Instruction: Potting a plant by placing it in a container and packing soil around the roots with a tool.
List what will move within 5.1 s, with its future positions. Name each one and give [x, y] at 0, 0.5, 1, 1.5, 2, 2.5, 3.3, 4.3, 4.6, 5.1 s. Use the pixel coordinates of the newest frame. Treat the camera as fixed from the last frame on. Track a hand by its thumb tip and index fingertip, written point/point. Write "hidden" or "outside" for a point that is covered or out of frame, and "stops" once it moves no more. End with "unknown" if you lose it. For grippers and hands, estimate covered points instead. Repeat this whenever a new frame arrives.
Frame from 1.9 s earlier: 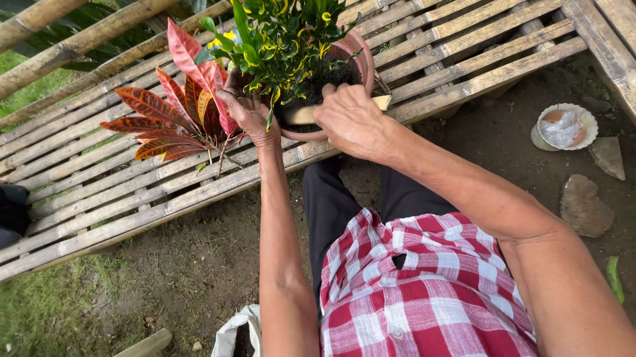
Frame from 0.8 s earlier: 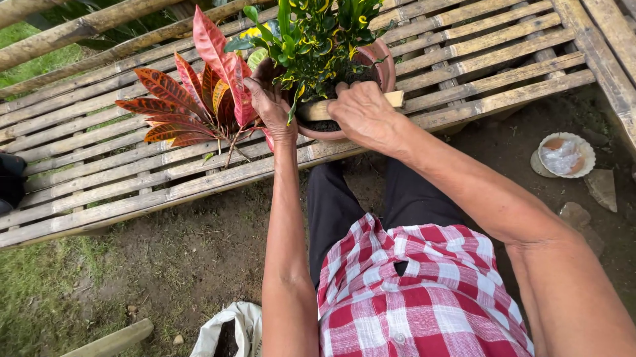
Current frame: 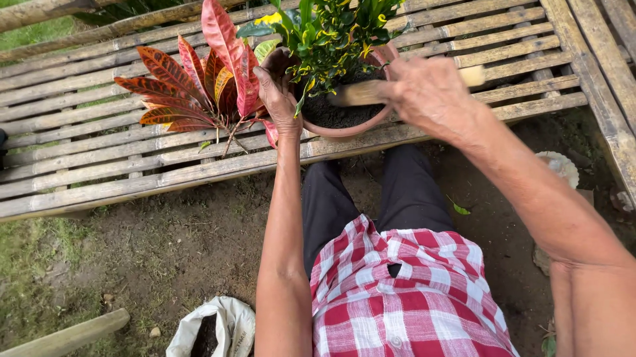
flat wooden stick: [407, 86] [387, 105] [372, 104] [387, 114] [429, 64] [423, 37] [437, 28] [424, 81] [420, 59] [414, 44]
left hand: [254, 72]/[276, 52] [254, 70]/[277, 51] [254, 65]/[277, 47] [257, 67]/[280, 49] [255, 68]/[278, 48] [254, 68]/[279, 49] [256, 64]/[281, 48] [260, 68]/[285, 49] [262, 65]/[286, 47] [263, 63]/[288, 44]
right hand: [393, 95]/[386, 92] [384, 110]/[380, 102] [362, 109]/[357, 101] [374, 116]/[372, 108] [414, 59]/[415, 65] [412, 53]/[410, 45] [420, 34]/[414, 29] [414, 84]/[420, 85] [387, 61]/[395, 52] [393, 64]/[405, 44]

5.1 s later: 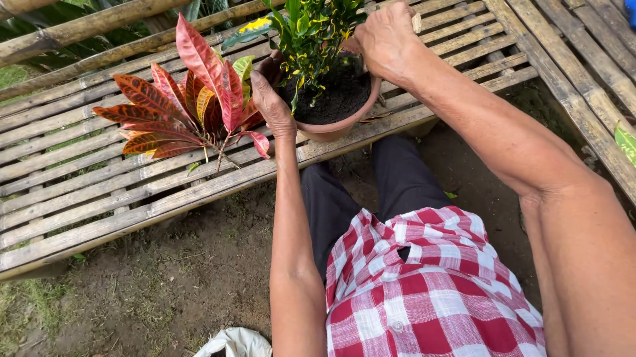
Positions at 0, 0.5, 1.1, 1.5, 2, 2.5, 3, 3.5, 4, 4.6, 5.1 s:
flat wooden stick: [388, 42] [390, 51] [388, 61] [384, 65] [398, 47] [382, 43] [396, 46] [403, 52] [388, 49] [386, 49] [380, 48]
right hand: [371, 62]/[379, 42] [374, 65]/[380, 43] [381, 63]/[382, 50] [378, 61]/[381, 57] [389, 47]/[378, 42] [358, 52]/[365, 49] [385, 48]/[386, 39] [390, 60]/[396, 61] [349, 56]/[382, 45] [362, 62]/[385, 53] [360, 60]/[351, 53]

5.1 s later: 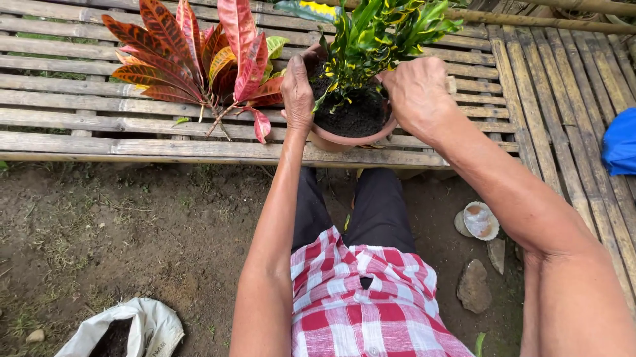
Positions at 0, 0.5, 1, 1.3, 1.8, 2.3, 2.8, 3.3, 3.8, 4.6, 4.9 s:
flat wooden stick: [417, 84] [411, 82] [419, 80] [425, 95] [414, 98] [401, 88] [406, 78] [412, 98] [407, 102] [433, 100] [426, 115]
green and yellow croton plant: [374, 44] [374, 44] [374, 44] [374, 44] [374, 44] [374, 44] [374, 44] [362, 40] [351, 48] [367, 42] [369, 47]
left hand: [296, 57]/[315, 49] [296, 54]/[314, 46] [295, 56]/[313, 48] [293, 54]/[312, 46] [291, 51]/[308, 45] [279, 55]/[298, 47] [278, 55]/[298, 48] [315, 67]/[318, 49] [300, 79]/[305, 77] [318, 93]/[324, 79] [311, 91]/[320, 64]
right hand: [395, 86]/[389, 76] [393, 87]/[391, 75] [400, 98]/[406, 81] [405, 97]/[411, 98] [412, 109]/[419, 94] [378, 84]/[383, 89] [392, 76]/[386, 76] [398, 92]/[403, 77] [397, 97]/[400, 80] [426, 93]/[426, 95] [421, 110]/[423, 101]

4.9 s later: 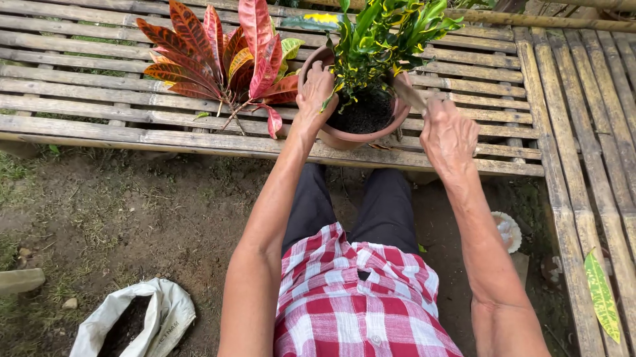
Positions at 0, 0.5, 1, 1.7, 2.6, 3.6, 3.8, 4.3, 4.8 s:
flat wooden stick: [434, 116] [445, 106] [447, 119] [428, 103] [450, 106] [405, 132] [415, 131] [410, 130] [408, 127]
green and yellow croton plant: [380, 48] [381, 47] [381, 51] [376, 51] [373, 57] [380, 61] [378, 61] [384, 54] [380, 51]
left hand: [324, 91]/[334, 65] [328, 75]/[329, 62] [328, 84]/[327, 77] [343, 108]/[345, 87] [325, 101]/[332, 91] [307, 63]/[317, 69] [304, 63]/[317, 73] [293, 62]/[316, 77] [290, 64]/[312, 71]
right hand: [429, 111]/[432, 102] [446, 101]/[439, 100] [441, 122]/[434, 117] [424, 101]/[433, 108] [432, 117]/[445, 108] [402, 139]/[426, 141] [408, 132]/[421, 132] [403, 124]/[413, 128] [398, 122]/[401, 132]

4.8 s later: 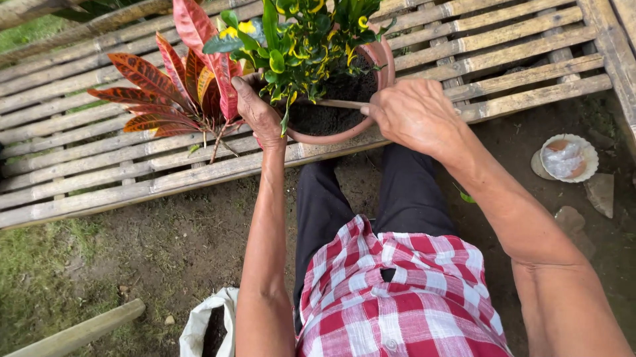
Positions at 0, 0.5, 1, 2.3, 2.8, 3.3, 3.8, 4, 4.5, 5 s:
flat wooden stick: [383, 108] [364, 110] [416, 109] [370, 105] [357, 123] [389, 126] [412, 96] [420, 72] [412, 53] [408, 67]
green and yellow croton plant: [308, 46] [309, 47] [313, 46] [337, 46] [335, 28] [333, 24] [333, 27] [333, 29] [331, 24] [343, 26]
left hand: [234, 83]/[264, 76] [238, 81]/[268, 75] [274, 74]/[274, 63] [225, 72]/[250, 55] [239, 67]/[269, 54] [273, 61]/[285, 53] [281, 59]/[280, 49] [279, 59]/[280, 48] [282, 70]/[282, 55] [306, 83]/[308, 71]
right hand: [367, 108]/[377, 114] [354, 112]/[372, 121] [401, 121]/[395, 108] [355, 107]/[354, 100] [350, 118]/[355, 118] [375, 132]/[382, 128] [403, 107]/[415, 106] [419, 81]/[423, 76] [394, 57]/[394, 55] [379, 73]/[391, 78]

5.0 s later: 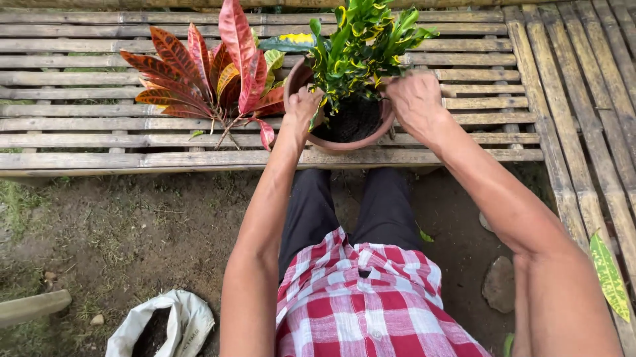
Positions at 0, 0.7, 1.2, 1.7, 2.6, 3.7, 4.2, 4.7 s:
flat wooden stick: [417, 91] [429, 103] [422, 112] [412, 119] [419, 98] [402, 119] [414, 119] [408, 133]
left hand: [319, 93]/[323, 84] [333, 118]/[324, 104] [324, 107]/[329, 90] [320, 103]/[324, 80] [324, 89]/[324, 64] [313, 84]/[321, 71] [324, 87]/[331, 80] [328, 84]/[332, 85]
right hand: [393, 92]/[402, 98] [417, 105]/[418, 106] [415, 111]/[421, 113] [408, 112]/[407, 109] [402, 91]/[406, 100] [399, 120]/[390, 111] [412, 119]/[404, 114] [407, 131]/[403, 121]

